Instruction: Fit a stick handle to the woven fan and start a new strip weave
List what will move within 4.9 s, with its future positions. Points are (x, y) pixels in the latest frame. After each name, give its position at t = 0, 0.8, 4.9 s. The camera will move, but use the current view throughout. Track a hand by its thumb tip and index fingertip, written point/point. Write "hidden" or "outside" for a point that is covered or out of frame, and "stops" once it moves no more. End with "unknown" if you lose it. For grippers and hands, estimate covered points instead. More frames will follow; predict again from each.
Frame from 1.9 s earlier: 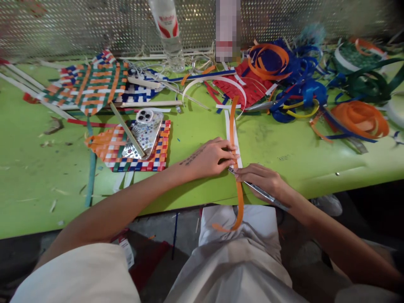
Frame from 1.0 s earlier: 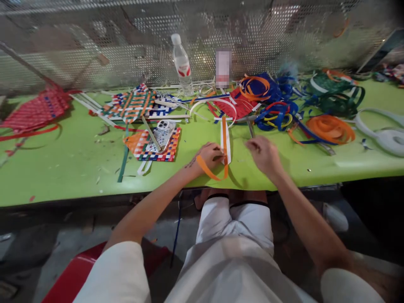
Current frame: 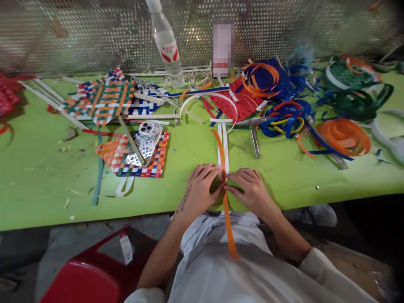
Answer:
left hand: (221, 183)/(224, 170) (224, 183)/(226, 170) (225, 184)/(230, 180)
right hand: (226, 185)/(225, 180) (227, 186)/(222, 175) (238, 150)/(227, 149)

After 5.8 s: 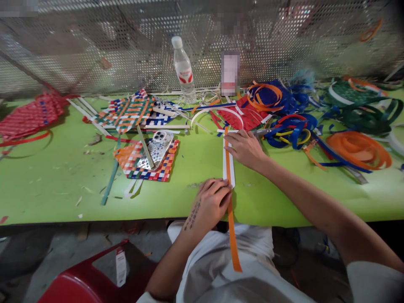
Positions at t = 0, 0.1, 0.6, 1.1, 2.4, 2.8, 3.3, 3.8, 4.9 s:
right hand: (226, 146)/(224, 140) (226, 146)/(224, 140) (227, 145)/(224, 138) (227, 146)/(223, 137) (226, 147)/(223, 139) (226, 148)/(223, 140) (226, 147)/(223, 140) (226, 147)/(223, 139) (249, 176)/(241, 171)

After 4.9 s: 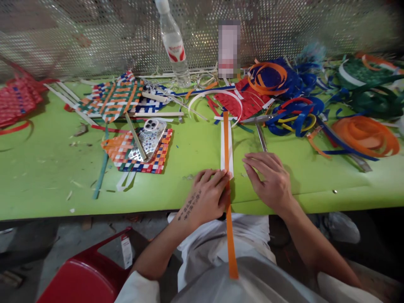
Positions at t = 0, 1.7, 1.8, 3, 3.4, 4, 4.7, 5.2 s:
curled white plastic strip: (216, 90) (216, 90) (216, 90) (259, 62) (244, 121) (247, 122) (277, 79) (267, 123)

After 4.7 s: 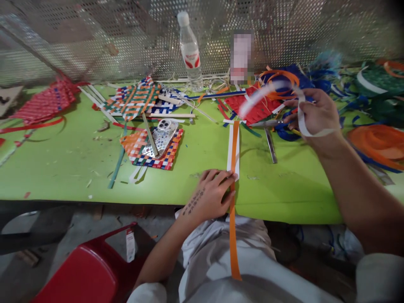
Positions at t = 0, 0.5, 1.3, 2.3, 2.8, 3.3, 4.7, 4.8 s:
curled white plastic strip: (287, 85) (276, 126) (268, 136) (268, 136) (264, 135) (264, 139) (281, 143) (281, 143)
right hand: (294, 104)/(298, 93) (282, 123)/(272, 120) (293, 139)/(285, 130) (287, 184)/(274, 188) (258, 183)/(251, 187) (248, 177)/(238, 176) (251, 166)/(244, 173) (251, 166)/(246, 173)

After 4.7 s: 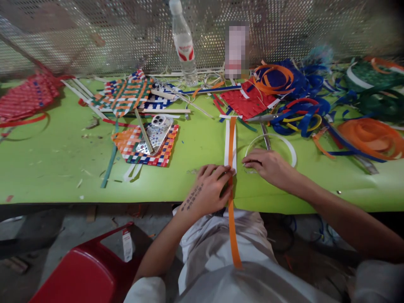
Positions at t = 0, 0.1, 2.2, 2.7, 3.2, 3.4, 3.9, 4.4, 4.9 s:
curled white plastic strip: (277, 136) (278, 136) hidden hidden hidden (273, 213) (272, 208) (296, 186) (295, 182)

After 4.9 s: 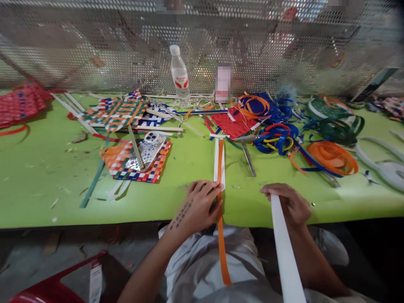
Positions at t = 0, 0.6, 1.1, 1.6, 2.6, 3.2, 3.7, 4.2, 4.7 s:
curled white plastic strip: (275, 196) (269, 194) (270, 190) (268, 193) (263, 193) (267, 162) (232, 159) (229, 160) (227, 156)
right hand: (269, 195)/(267, 192) (268, 192)/(263, 191) (268, 189)/(266, 188) (264, 191)/(262, 191) (260, 198)/(255, 193) (266, 163)/(269, 163) (228, 160)/(234, 160) (225, 161)/(229, 162) (223, 157)/(229, 159)

